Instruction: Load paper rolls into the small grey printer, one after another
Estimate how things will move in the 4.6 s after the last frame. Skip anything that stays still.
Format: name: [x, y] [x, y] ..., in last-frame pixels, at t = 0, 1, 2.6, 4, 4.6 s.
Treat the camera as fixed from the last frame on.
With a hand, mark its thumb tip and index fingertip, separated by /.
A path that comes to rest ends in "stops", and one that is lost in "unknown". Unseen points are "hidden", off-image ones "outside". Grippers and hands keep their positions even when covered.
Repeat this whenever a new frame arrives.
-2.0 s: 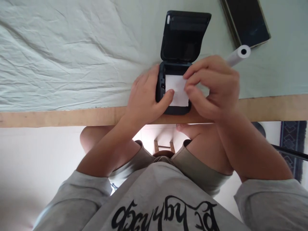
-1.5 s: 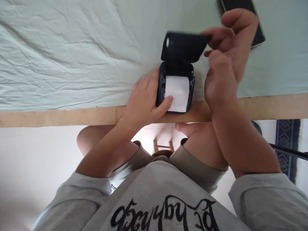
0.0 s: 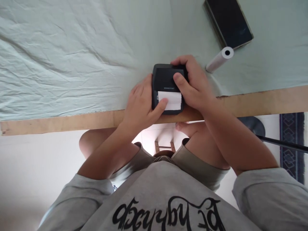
white paper roll with wide core: [170, 99] [170, 99] [168, 83] [262, 48] [238, 58]
left hand: [167, 98]/[162, 73] [170, 119]/[155, 81] [160, 102]/[155, 82] [153, 101]/[156, 82] [153, 100]/[155, 81]
right hand: [172, 76]/[170, 67] [181, 63]/[175, 64] [173, 78]/[170, 74] [234, 53]/[252, 46] [223, 71]/[241, 40]

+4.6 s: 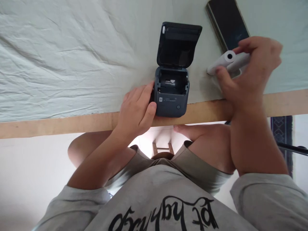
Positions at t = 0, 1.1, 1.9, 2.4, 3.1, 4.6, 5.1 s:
white paper roll with narrow core: [221, 63] [212, 61] [168, 76] [168, 89] [173, 89] [173, 100] [173, 100]
left hand: [156, 103]/[158, 83] [158, 102]/[157, 84] [159, 104]/[157, 83] [163, 93]/[158, 74] [167, 99]/[162, 73] [162, 88]/[164, 77] [161, 89]/[159, 74]
right hand: [225, 75]/[243, 45] [192, 81]/[213, 28] [176, 81]/[176, 81] [171, 99]/[176, 102] unknown

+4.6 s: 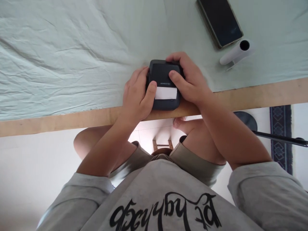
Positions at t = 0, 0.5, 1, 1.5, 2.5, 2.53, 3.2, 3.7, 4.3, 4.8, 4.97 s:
white paper roll with narrow core: [166, 93] [166, 93] [166, 93] [166, 93] [166, 93] [166, 93] [166, 93] [164, 81] [195, 39] [202, 60] [194, 62]
left hand: [155, 81]/[157, 71] [155, 83]/[152, 69] [157, 84]/[154, 71] [158, 93]/[155, 74] [165, 113]/[155, 79] [165, 113]/[155, 79] [158, 102]/[149, 78] [158, 101]/[148, 79] [158, 101]/[148, 79] [156, 101]/[148, 79] [156, 101]/[148, 78]
right hand: [167, 73]/[163, 64] [170, 73]/[165, 66] [169, 74]/[164, 66] [181, 63]/[172, 64] [175, 71]/[173, 58] [175, 71]/[173, 58] [178, 55]/[181, 54] [170, 78]/[165, 71] [189, 58]/[184, 41] [186, 68]/[196, 66] [187, 70]/[188, 61]

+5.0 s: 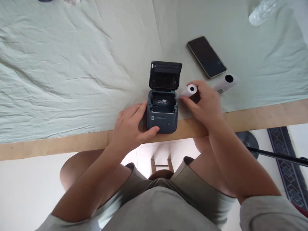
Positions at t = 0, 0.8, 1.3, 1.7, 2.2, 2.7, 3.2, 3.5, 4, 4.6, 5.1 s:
white paper roll with wide core: [224, 83] [226, 81] [207, 84] [178, 101] [165, 100] [165, 106] [164, 112] [165, 111] [166, 112] [167, 123] [167, 123]
left hand: [154, 125]/[148, 104] [155, 124]/[150, 104] [163, 132]/[159, 112] [166, 136]/[159, 113] [159, 125]/[154, 103] [160, 125]/[155, 104] [160, 121]/[153, 104] [161, 122]/[150, 97] [163, 124]/[149, 93] [163, 110]/[155, 97] [163, 111]/[154, 98]
right hand: [183, 97]/[183, 89] [216, 83]/[224, 70] [205, 92]/[207, 69] [179, 106]/[174, 99] [169, 101]/[162, 106] [170, 106]/[165, 112] [168, 124]/[169, 127] [181, 105]/[180, 89] [185, 94]/[182, 84] [169, 109]/[186, 122] [166, 167]/[186, 166]

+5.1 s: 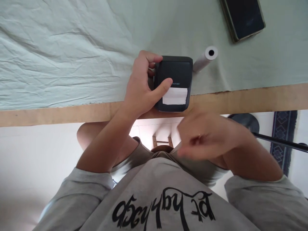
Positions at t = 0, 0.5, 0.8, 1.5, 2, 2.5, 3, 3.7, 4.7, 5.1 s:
white paper roll with wide core: [175, 96] [175, 96] [175, 96] [175, 96] [175, 96] [175, 96] [175, 96] [175, 96] [173, 77] [267, 34]
left hand: [171, 80]/[161, 62] [173, 80]/[161, 62] [174, 79]/[162, 61] [171, 80]/[160, 63] [172, 81]/[161, 63] [168, 84]/[160, 62] [170, 117]/[160, 75] [156, 83]/[156, 74] [150, 69]/[149, 80] [151, 71]/[150, 81]
right hand: [171, 139]/[191, 140] [180, 207]/[172, 218] [169, 217]/[174, 219] [169, 214]/[154, 217] unknown

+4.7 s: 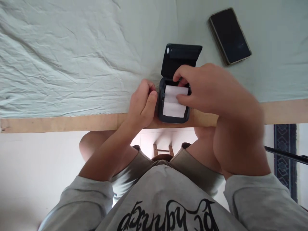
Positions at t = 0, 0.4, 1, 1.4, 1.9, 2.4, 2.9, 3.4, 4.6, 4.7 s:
white paper roll with wide core: [176, 93] [252, 67] [232, 76] [234, 81] stops
white paper roll with narrow core: [204, 79] [204, 79] [204, 79] [204, 79] [200, 80] [200, 80] [182, 83] [178, 84] [177, 96] [176, 97]
left hand: [159, 89]/[156, 95] [159, 91]/[157, 96] [164, 94]/[156, 97] [163, 95]/[157, 98] [165, 95]/[157, 99] [164, 94]/[157, 99] [165, 95]/[157, 99] [165, 95]/[157, 99] [172, 108]/[162, 74] [171, 108]/[162, 72]
right hand: [183, 96]/[176, 86] [252, 69]/[238, 68] [217, 82]/[228, 77] [218, 84]/[226, 67] [196, 90]/[193, 67] [197, 87]/[193, 70] [183, 89]/[178, 75] [181, 88]/[177, 88] unknown

